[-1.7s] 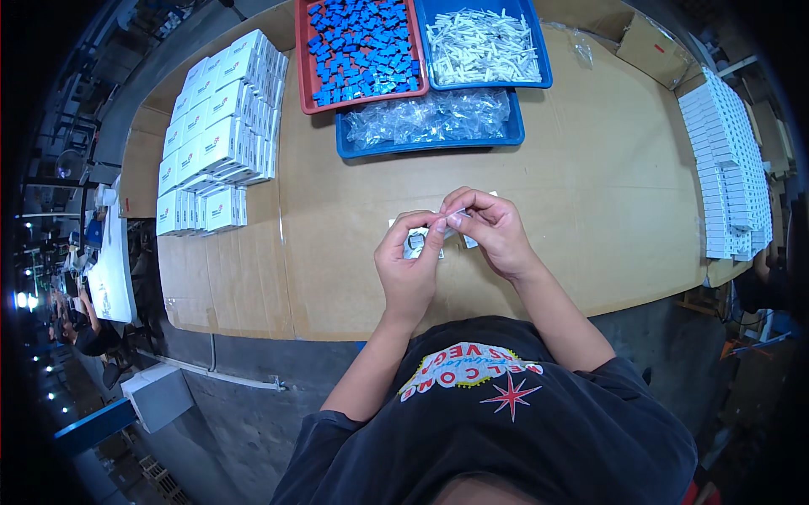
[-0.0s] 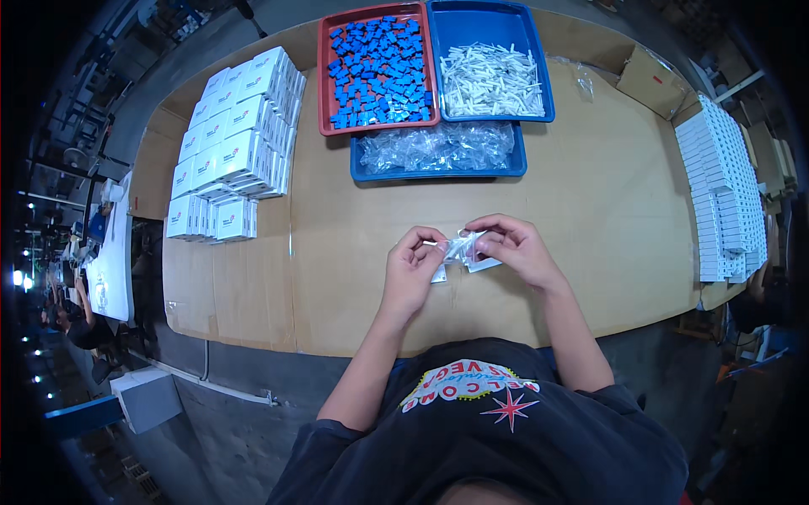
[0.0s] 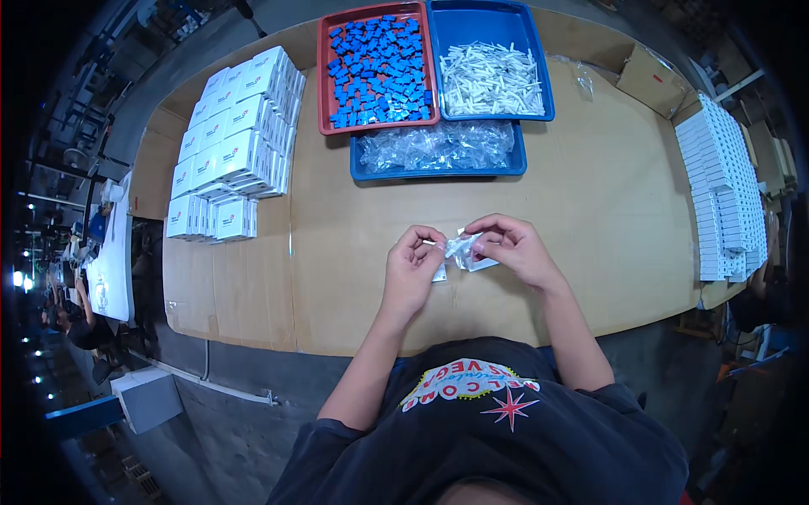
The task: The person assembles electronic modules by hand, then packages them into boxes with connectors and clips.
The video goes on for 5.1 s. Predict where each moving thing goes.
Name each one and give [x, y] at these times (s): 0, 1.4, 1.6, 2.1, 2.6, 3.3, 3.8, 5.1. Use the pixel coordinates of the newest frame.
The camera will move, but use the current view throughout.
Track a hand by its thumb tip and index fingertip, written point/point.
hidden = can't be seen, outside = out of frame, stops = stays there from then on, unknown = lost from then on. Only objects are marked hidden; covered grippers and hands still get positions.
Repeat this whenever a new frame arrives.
small clear bag of parts: [460, 249] [428, 251] [421, 263] [419, 265] [419, 267] [421, 271] [430, 265] [430, 265]
left hand: [442, 247]/[444, 242] [418, 259]/[419, 244] [413, 270]/[411, 260] [411, 270]/[412, 263] [414, 286]/[413, 272] [418, 293]/[417, 274] [431, 297]/[421, 267] [435, 289]/[415, 256]
right hand: [478, 244]/[467, 231] [444, 251]/[438, 240] [438, 263]/[433, 256] [439, 267]/[437, 262] [440, 271]/[440, 268] [443, 274]/[440, 269] [442, 215]/[439, 210] [424, 43]/[417, 32]

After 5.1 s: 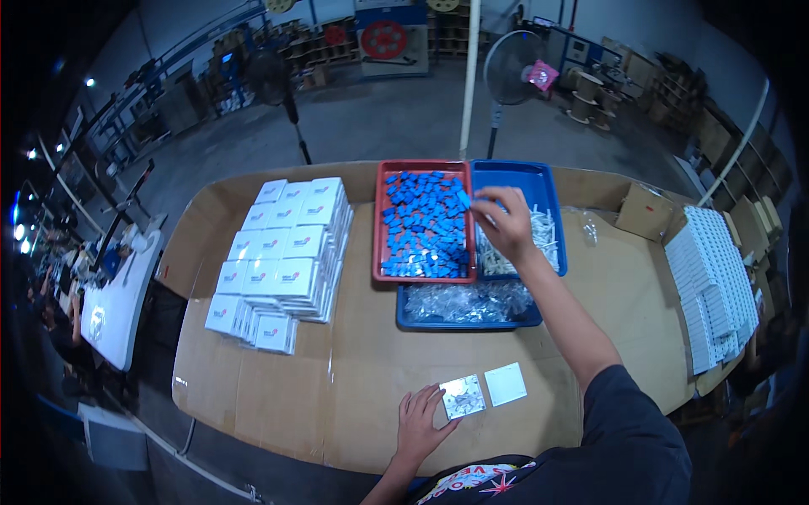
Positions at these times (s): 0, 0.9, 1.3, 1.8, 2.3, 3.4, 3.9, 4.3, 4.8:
small clear bag of parts: [464, 400] [464, 400] [464, 400] [464, 400] [464, 400] [464, 400] [457, 399] [446, 395] [469, 398]
white module lid with logo: [506, 384] [506, 384] [506, 384] [506, 384] [506, 384] [505, 384] [509, 380] [506, 377] [541, 359]
small blue connector: [464, 199] [501, 306] [489, 338] [452, 385] [448, 389] [446, 380] [457, 383] [468, 408] [485, 415]
left hand: [459, 419]/[444, 391] [456, 417]/[440, 389] [455, 419]/[438, 388] [456, 417]/[437, 383] [457, 418]/[437, 384] [476, 418]/[440, 385] [463, 412]/[429, 378] [417, 388]/[450, 378] [439, 386]/[489, 382]
right hand: [476, 212]/[476, 205] [515, 314]/[504, 294] [508, 337]/[488, 321] [455, 392]/[453, 377] [453, 395]/[448, 383] [515, 405]/[508, 383] [522, 372]/[523, 368] [502, 394]/[507, 363] [570, 339]/[534, 322]

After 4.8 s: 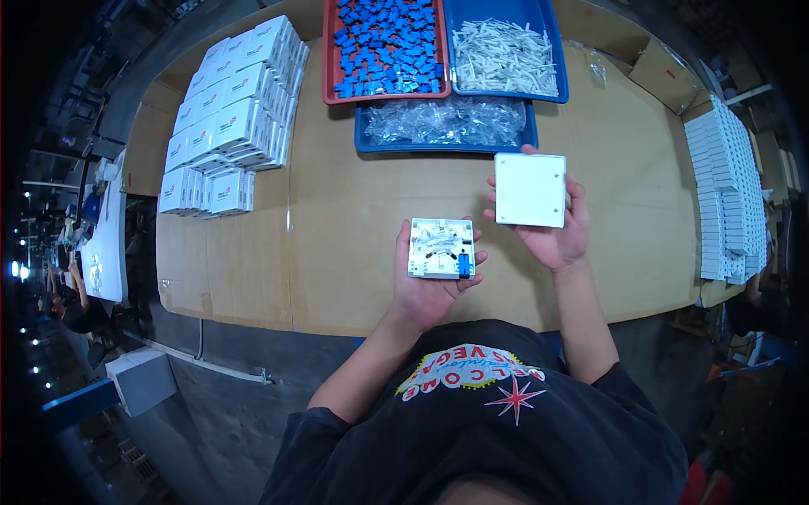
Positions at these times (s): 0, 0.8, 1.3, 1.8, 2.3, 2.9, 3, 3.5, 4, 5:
small clear bag of parts: [441, 240] [461, 237] hidden hidden hidden hidden hidden hidden hidden hidden
white plastic module base: [441, 249] [465, 245] [467, 247] [466, 246] [457, 254] [460, 240] [458, 243] [468, 243] [450, 223] [455, 244]
white module lid with logo: [530, 191] [472, 207] [463, 222] [464, 223] [471, 242] [470, 235] [467, 240] [479, 253] [466, 227] [478, 234]
small blue connector: [464, 264] [489, 254] [490, 257] [485, 257] hidden hidden hidden hidden hidden hidden
left hand: [405, 224]/[468, 220] [428, 221]/[481, 223] [432, 215]/[480, 215] [436, 213]/[480, 220] [436, 212]/[478, 218] [448, 223]/[462, 214] [452, 238]/[456, 222] [460, 271]/[462, 236] [446, 235]/[439, 198] [435, 215]/[470, 210]
right hand: [570, 174]/[523, 146] [480, 212]/[457, 198] [467, 226]/[448, 213] [461, 224]/[446, 218] [463, 255]/[448, 219] [477, 228]/[476, 183] [486, 225]/[481, 190] [497, 256]/[489, 233] [471, 251]/[484, 191] [462, 266]/[455, 208]

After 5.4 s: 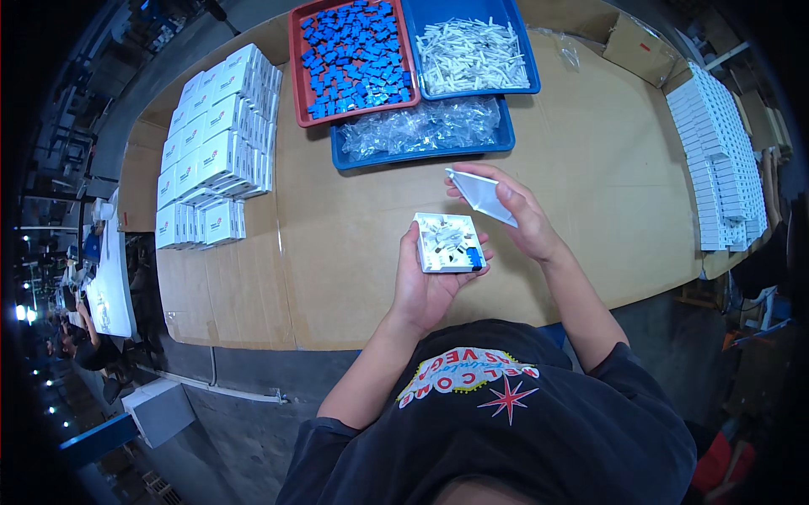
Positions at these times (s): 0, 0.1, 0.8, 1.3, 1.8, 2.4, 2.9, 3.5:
white plastic module base: [449, 244] [453, 243] [455, 245] [457, 247] [456, 250] [441, 250] stops
white module lid with logo: [482, 197] [478, 201] [454, 219] [449, 226] [450, 232] [449, 249] [447, 259] [450, 263]
left hand: [413, 222]/[466, 218] [416, 222]/[470, 217] [417, 221]/[465, 214] [424, 224]/[465, 215] [425, 220]/[465, 217] [412, 223]/[449, 215] [443, 248]/[440, 203] [454, 277]/[443, 234]
right hand: [501, 183]/[461, 166] [488, 188]/[453, 175] [459, 226]/[437, 209] [451, 228]/[434, 217] [449, 233]/[431, 220] [450, 286]/[424, 223] [462, 299]/[427, 246] [478, 251]/[464, 229]

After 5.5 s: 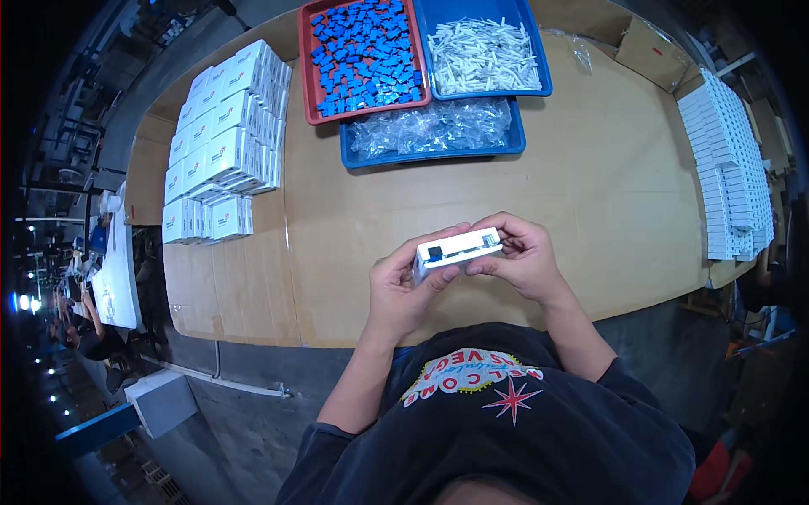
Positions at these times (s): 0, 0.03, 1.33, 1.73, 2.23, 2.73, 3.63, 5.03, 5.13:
white plastic module base: [459, 246] [459, 247] [456, 235] [460, 222] [453, 223] [531, 196] [727, 175] hidden hidden
white module lid with logo: [459, 259] [459, 259] [465, 241] [465, 223] [459, 228] [534, 199] [726, 176] hidden hidden
left hand: [459, 271]/[453, 229] [459, 272]/[453, 232] [414, 229]/[447, 225] [438, 236]/[475, 235] [456, 245]/[442, 223] [451, 268]/[438, 239] [441, 278]/[432, 258] [439, 268]/[435, 257] [411, 271]/[404, 259]
right hand: [470, 272]/[469, 237] [470, 274]/[469, 238] [478, 229]/[470, 210] [494, 208]/[483, 191] [465, 246]/[474, 192] [521, 220]/[552, 172] [716, 169]/[738, 183] [515, 229]/[514, 223] [482, 228]/[481, 222]

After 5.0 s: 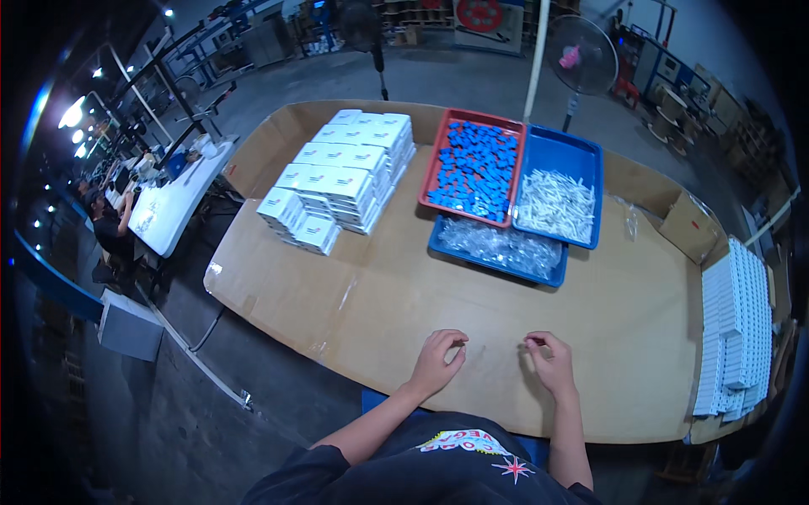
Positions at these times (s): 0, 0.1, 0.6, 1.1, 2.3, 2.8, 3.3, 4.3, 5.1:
closed white module box with logo: [397, 120] [397, 120] [397, 120] [380, 108] [420, 140] [499, 282] [490, 364] [488, 380] [485, 374]
left hand: [461, 351]/[462, 341] [438, 344]/[438, 333] [387, 332]/[379, 319] [393, 332]/[382, 320] [390, 332]/[382, 322] [386, 328]/[382, 316] [492, 372]/[501, 348] [483, 368]/[504, 367] [487, 357]/[501, 356]
right hand: [531, 341]/[532, 337] [508, 330]/[508, 326] [380, 145]/[378, 139] [356, 109]/[364, 101] [411, 150]/[428, 126] [503, 305]/[528, 276] [505, 374]/[516, 340] [469, 413]/[498, 366] [478, 403]/[499, 359]

